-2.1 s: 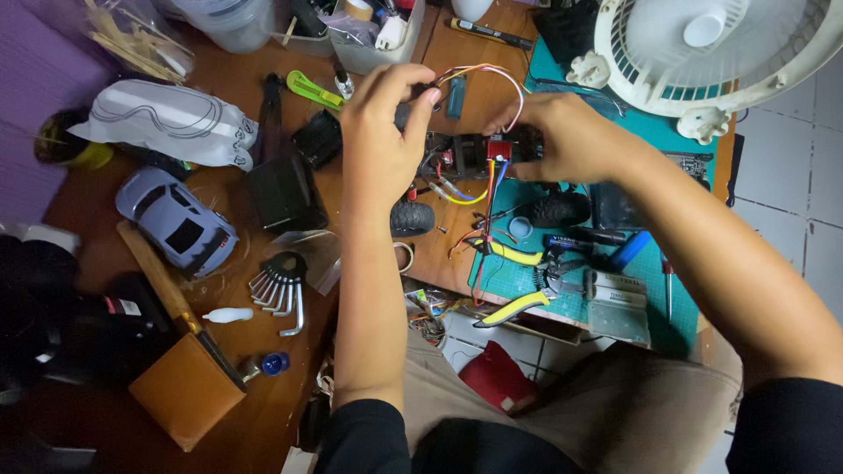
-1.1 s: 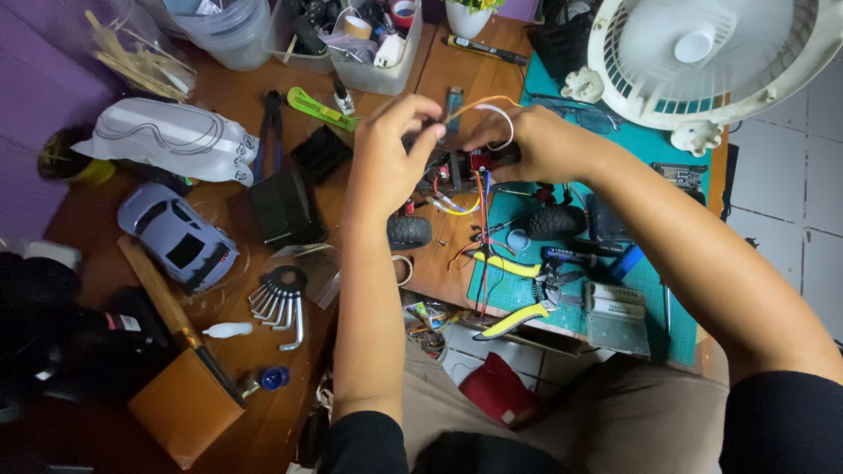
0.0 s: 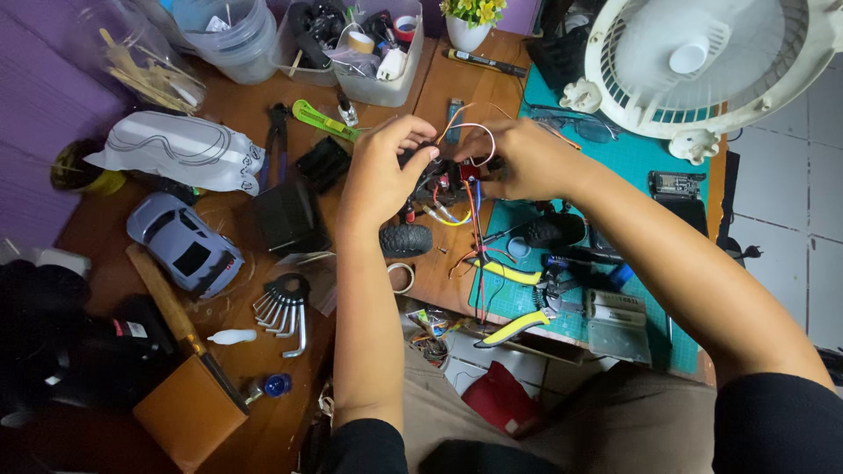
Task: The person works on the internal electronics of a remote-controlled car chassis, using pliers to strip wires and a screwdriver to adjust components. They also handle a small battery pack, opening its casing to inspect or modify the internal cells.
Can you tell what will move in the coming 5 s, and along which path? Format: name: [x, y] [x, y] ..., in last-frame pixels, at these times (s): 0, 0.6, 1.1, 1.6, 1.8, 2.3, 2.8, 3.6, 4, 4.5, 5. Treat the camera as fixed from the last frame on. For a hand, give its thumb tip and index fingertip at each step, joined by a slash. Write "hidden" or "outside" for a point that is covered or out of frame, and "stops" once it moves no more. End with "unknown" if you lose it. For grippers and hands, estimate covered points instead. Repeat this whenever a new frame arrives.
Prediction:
RC car chassis with wheels: [466, 176] [463, 177] [458, 172] [454, 168] [454, 170] [455, 173] [458, 177] [463, 189] [445, 182] stops
small black receiver with wires: [419, 154] [429, 148] [455, 126] [465, 130] [457, 120] [444, 142] [440, 151] hidden hidden hidden hidden
red and black speed controller module: [469, 171] [461, 172] [458, 169] [451, 167] [450, 166] [454, 167] [461, 171] hidden hidden hidden hidden
left hand: [435, 150]/[430, 132] [441, 150]/[437, 134] [459, 130]/[461, 107] [459, 132]/[467, 118] [448, 117]/[454, 103] [435, 136]/[440, 126] [439, 140]/[441, 127] [424, 203]/[414, 184] [470, 334]/[459, 326] [472, 289]/[450, 270] [401, 324]/[381, 302]
right hand: [483, 191]/[458, 162] [467, 188]/[461, 131] [458, 181]/[472, 128] [461, 187]/[492, 111] [459, 187]/[488, 113] [460, 188]/[480, 126] [468, 191]/[470, 143] [467, 220]/[455, 193] unknown

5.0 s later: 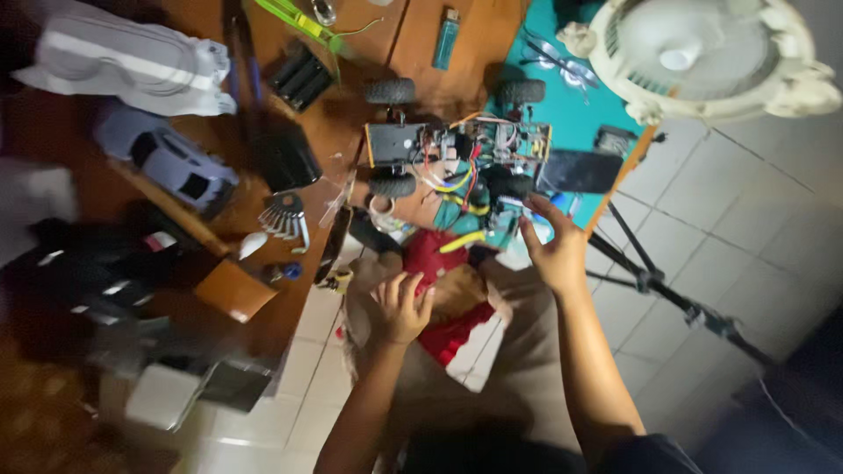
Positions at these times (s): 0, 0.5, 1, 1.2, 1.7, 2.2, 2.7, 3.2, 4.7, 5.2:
left hand: [430, 288]/[418, 273] [388, 392]/[376, 373] [361, 405]/[347, 388] outside/[371, 465] outside outside outside outside outside outside
right hand: [522, 221]/[531, 200] [503, 354]/[506, 337] [596, 451]/[589, 426] outside outside outside outside outside outside outside

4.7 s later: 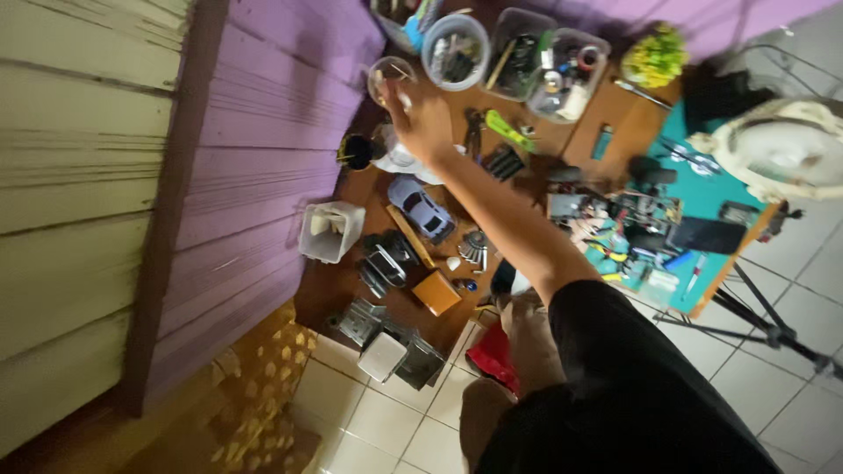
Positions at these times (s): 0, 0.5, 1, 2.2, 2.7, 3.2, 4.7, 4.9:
teal lighter: [602, 142] [602, 142] [602, 142] [602, 142] [576, 181] [545, 229] outside outside
translucent hot glue stick: [403, 97] [496, 425] outside outside outside [728, 450] outside outside
left hand: [401, 454]/[406, 451] outside outside [649, 341]/[635, 341] [628, 123]/[612, 121] [562, 241]/[572, 238] outside outside
right hand: [389, 93]/[389, 91] outside/[548, 450] outside outside [723, 472]/[714, 463] [735, 459]/[724, 447] outside outside

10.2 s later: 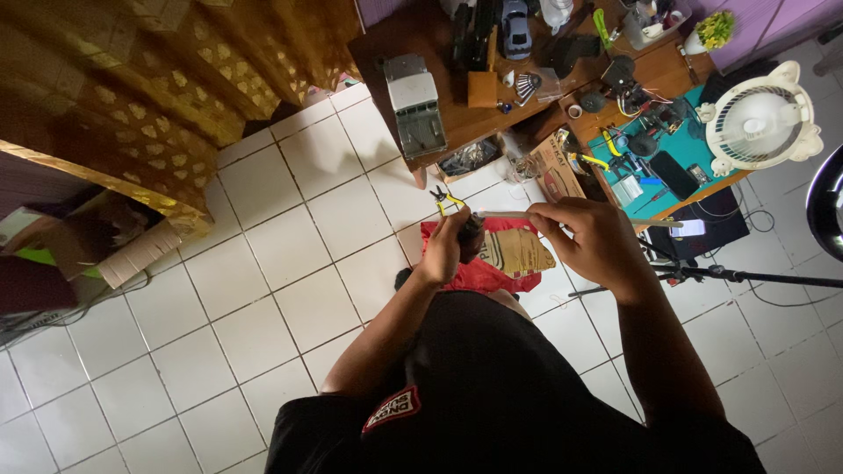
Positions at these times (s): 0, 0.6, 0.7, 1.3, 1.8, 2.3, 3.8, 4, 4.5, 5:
teal lighter: [474, 229] [475, 228] [475, 228] [475, 230] [459, 225] [442, 159] [444, 144] stops
translucent hot glue stick: [529, 216] [530, 213] [530, 213] [530, 216] [557, 213] [572, 266] [573, 146] [554, 148] [566, 129] [582, 125]
left hand: [461, 207]/[467, 242] [462, 206]/[470, 233] [464, 206]/[471, 237] [462, 207]/[469, 239] [446, 209]/[467, 230] [448, 163]/[441, 159] [564, 149]/[566, 145] [551, 149]/[554, 149] [564, 129]/[565, 128] [608, 135]/[612, 132]
right hand: [533, 221]/[533, 216] [535, 219]/[532, 213] [535, 219]/[533, 213] [534, 221]/[532, 214] [573, 220]/[571, 210] [575, 251]/[565, 253] [578, 158]/[582, 154] [603, 155]/[609, 156] [617, 150]/[617, 159] [615, 157]/[610, 159]

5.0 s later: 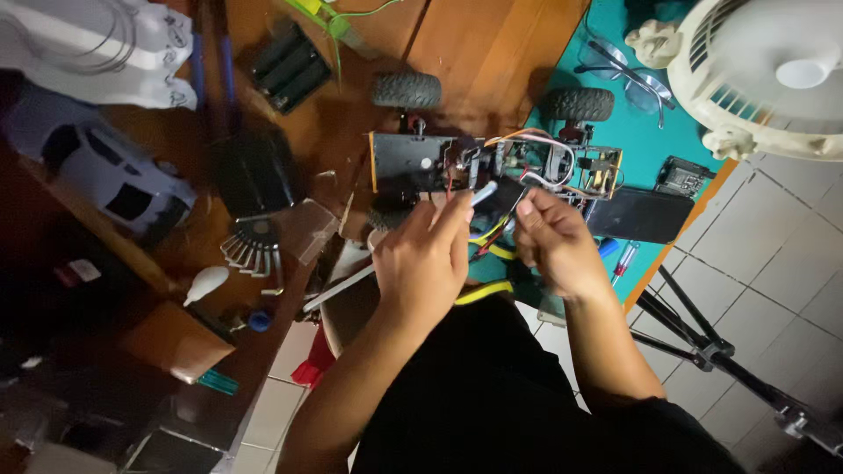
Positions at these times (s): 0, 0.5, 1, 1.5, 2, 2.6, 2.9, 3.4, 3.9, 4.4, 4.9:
translucent hot glue stick: [385, 262] [392, 248] [385, 254] [393, 239] [377, 242] [377, 237] [381, 234] [420, 162] [420, 153] [411, 159] [402, 159]
red and black speed controller module: [502, 199] [502, 198] [506, 202] [513, 203] [512, 201] [510, 199] [504, 199] [488, 187] [492, 173] [501, 167] [495, 163]
left hand: [468, 217]/[470, 194] [464, 216]/[465, 193] [461, 209]/[464, 179] [477, 207]/[479, 167] [458, 206]/[463, 168] [464, 205]/[461, 191] [477, 185]/[462, 190] [476, 158]/[466, 133] [481, 140]/[456, 129] [476, 135]/[445, 128] [472, 131]/[440, 126]
right hand: [522, 205]/[511, 212] [519, 204]/[508, 214] [522, 214]/[509, 211] [520, 214]/[512, 209] [522, 213]/[513, 207] [520, 213]/[513, 204] [514, 212]/[512, 202] [496, 197]/[512, 198] [490, 178]/[520, 160] [482, 165]/[510, 168] [479, 164]/[512, 168]

